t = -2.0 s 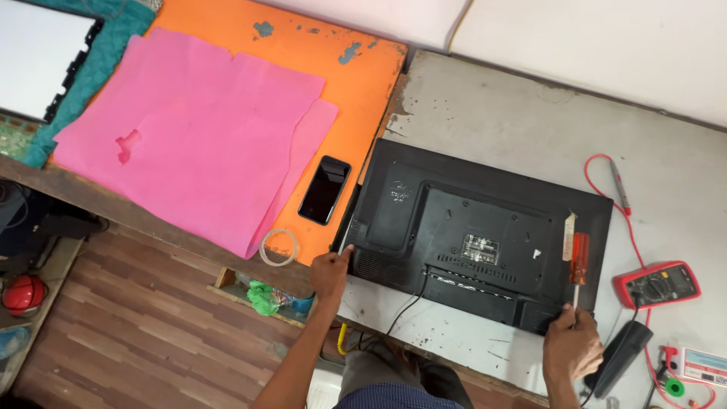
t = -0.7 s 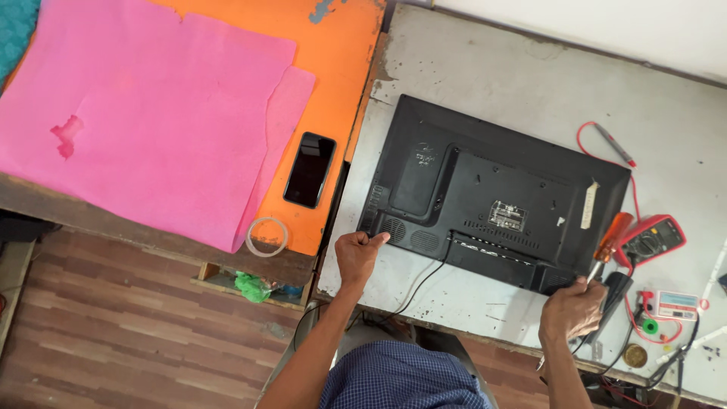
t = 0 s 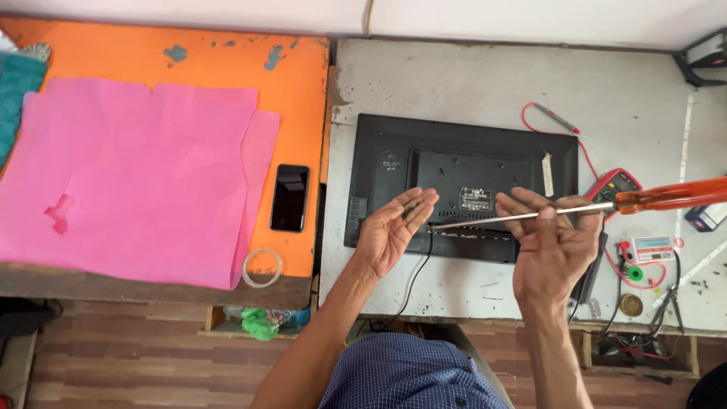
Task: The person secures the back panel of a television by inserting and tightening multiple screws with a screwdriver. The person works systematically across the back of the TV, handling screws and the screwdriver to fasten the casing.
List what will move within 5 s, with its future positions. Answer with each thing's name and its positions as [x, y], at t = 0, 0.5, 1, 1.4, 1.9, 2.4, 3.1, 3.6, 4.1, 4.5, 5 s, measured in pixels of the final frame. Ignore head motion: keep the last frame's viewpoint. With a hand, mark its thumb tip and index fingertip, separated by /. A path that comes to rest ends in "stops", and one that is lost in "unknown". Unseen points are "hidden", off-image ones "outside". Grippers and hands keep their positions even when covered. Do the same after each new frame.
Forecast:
long orange-handled screwdriver: [613, 204] [643, 207] [578, 186] [624, 98] [685, 6] [679, 21] [693, 17] outside outside outside outside
left hand: [402, 203]/[420, 191] [418, 197]/[428, 187] [397, 184]/[405, 193] [424, 136]/[437, 140] [487, 87]/[494, 87] [505, 99]/[510, 96] [516, 86]/[524, 93] [519, 72]/[519, 72] [522, 62]/[526, 62] [520, 68]/[522, 65] [513, 62]/[517, 65]
right hand: [548, 209]/[560, 200] [563, 194]/[574, 197] [509, 180]/[524, 176] [559, 101]/[573, 98] [626, 15]/[637, 12] [628, 30]/[637, 28] [642, 24]/[653, 22] [644, 0]/[653, 1] outside outside outside

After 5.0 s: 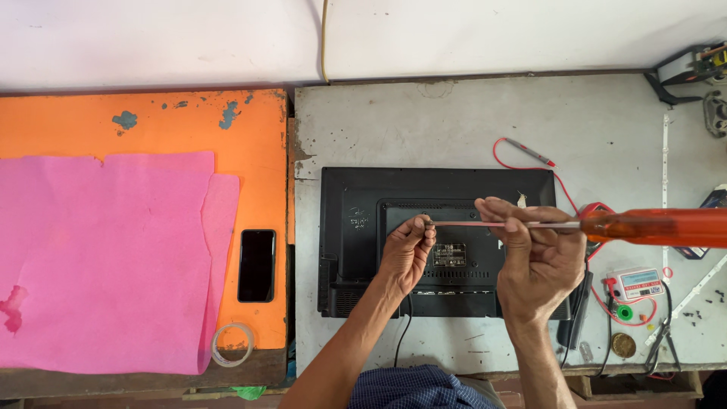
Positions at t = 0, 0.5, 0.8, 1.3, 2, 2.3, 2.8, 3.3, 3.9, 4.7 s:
long orange-handled screwdriver: [580, 225] [554, 184] [550, 169] [545, 160] [538, 160] [542, 157] [553, 138] [489, 100] [433, 87] [429, 88]
small black screw: [429, 224] [419, 199] [418, 189] [419, 189] [420, 188] [424, 184] [430, 170] [406, 111] [379, 107] [377, 108]
left hand: [422, 220]/[427, 221] [410, 196]/[419, 196] [403, 185]/[418, 186] [409, 184]/[414, 184] [415, 189]/[418, 186] [419, 186]/[423, 181] [418, 170]/[428, 171] [407, 163]/[390, 180] [395, 154]/[376, 170] [395, 154]/[375, 172]
right hand: [516, 216]/[530, 211] [497, 177]/[510, 174] [495, 163]/[511, 157] [491, 155]/[506, 154] [486, 155]/[498, 150] [494, 152]/[506, 145] [505, 134]/[518, 127] [452, 100]/[454, 96] [408, 91]/[410, 88] [406, 91]/[410, 88]

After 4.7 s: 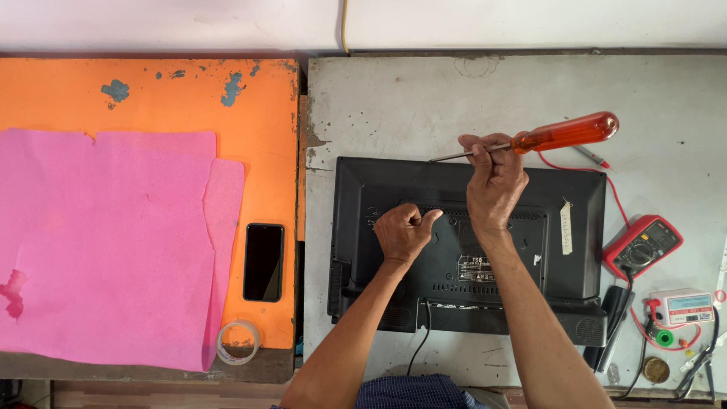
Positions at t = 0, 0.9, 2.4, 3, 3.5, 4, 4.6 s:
long orange-handled screwdriver: [518, 143] [502, 157] [465, 148] [468, 140] [486, 171] [499, 198] [501, 184]
small black screw: [429, 161] [420, 175] [412, 169] [412, 169] [443, 203] [452, 225] [457, 215]
left hand: [443, 210]/[413, 232] [435, 217]/[406, 238] [429, 214]/[401, 236] [428, 215]/[399, 237] [450, 241]/[422, 263] [459, 253]/[432, 271] [442, 186]/[444, 197]
right hand: [478, 143]/[484, 138] [464, 157]/[468, 153] [440, 153]/[439, 146] [440, 146]/[439, 143] [456, 181]/[470, 177] [469, 204]/[476, 207] [478, 195]/[480, 194]

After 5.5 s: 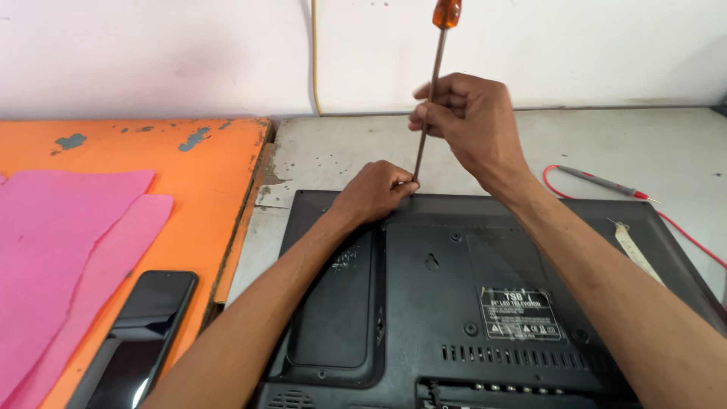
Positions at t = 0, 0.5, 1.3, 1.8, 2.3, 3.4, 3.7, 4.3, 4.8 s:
long orange-handled screwdriver: [443, 31] [414, 6] outside outside outside outside outside outside outside
left hand: [418, 186]/[412, 190] [413, 162]/[390, 174] [405, 167]/[381, 189] [380, 183]/[396, 182] [387, 179]/[397, 177] [385, 178]/[397, 176] [384, 177]/[396, 177] [382, 193]/[394, 192] [381, 198]/[394, 195]
right hand: [424, 108]/[419, 100] [398, 90]/[397, 86] outside outside outside outside outside outside outside

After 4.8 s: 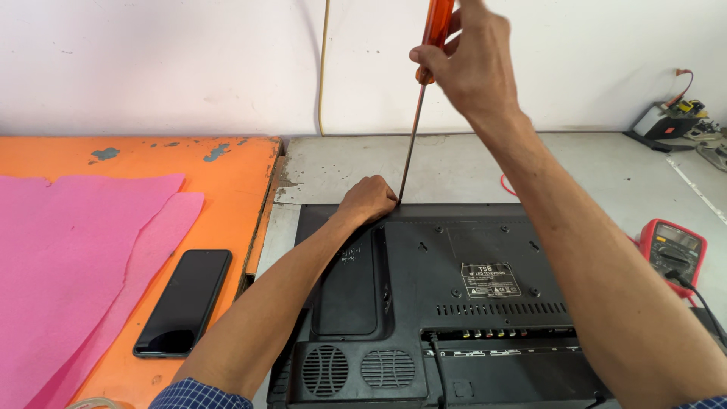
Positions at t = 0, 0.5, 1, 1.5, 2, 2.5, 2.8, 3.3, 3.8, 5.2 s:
long orange-handled screwdriver: [423, 86] [429, 88] [446, 59] hidden hidden hidden hidden hidden hidden hidden
handful of small black screws: hidden hidden hidden [328, 247] [325, 255] [323, 258] [324, 260] [319, 268] hidden hidden
left hand: [391, 204]/[400, 203] [390, 203]/[400, 203] [395, 190]/[397, 190] [302, 221]/[345, 219] [309, 239]/[345, 220] [305, 238]/[344, 221] [304, 237]/[346, 220] [311, 239]/[343, 233] [327, 246]/[339, 241] [324, 246]/[335, 250]
right hand: [421, 43]/outside [428, 41]/outside [450, 15]/[459, 5] unknown

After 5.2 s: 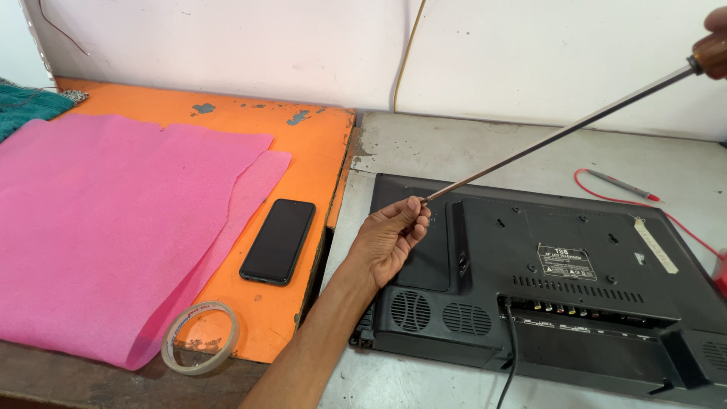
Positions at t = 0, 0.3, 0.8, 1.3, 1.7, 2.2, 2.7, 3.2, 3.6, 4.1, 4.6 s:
long orange-handled screwdriver: hidden hidden [596, 49] [480, 47] [414, 46] [412, 56] stops
small black screw: [424, 202] [427, 208] [411, 200] [390, 178] [374, 161] [378, 164] hidden hidden hidden hidden hidden
left hand: [415, 199]/[422, 204] [418, 204]/[425, 210] [399, 191]/[415, 204] [377, 174]/[378, 167] [365, 173]/[374, 159] [369, 176]/[378, 161] stops

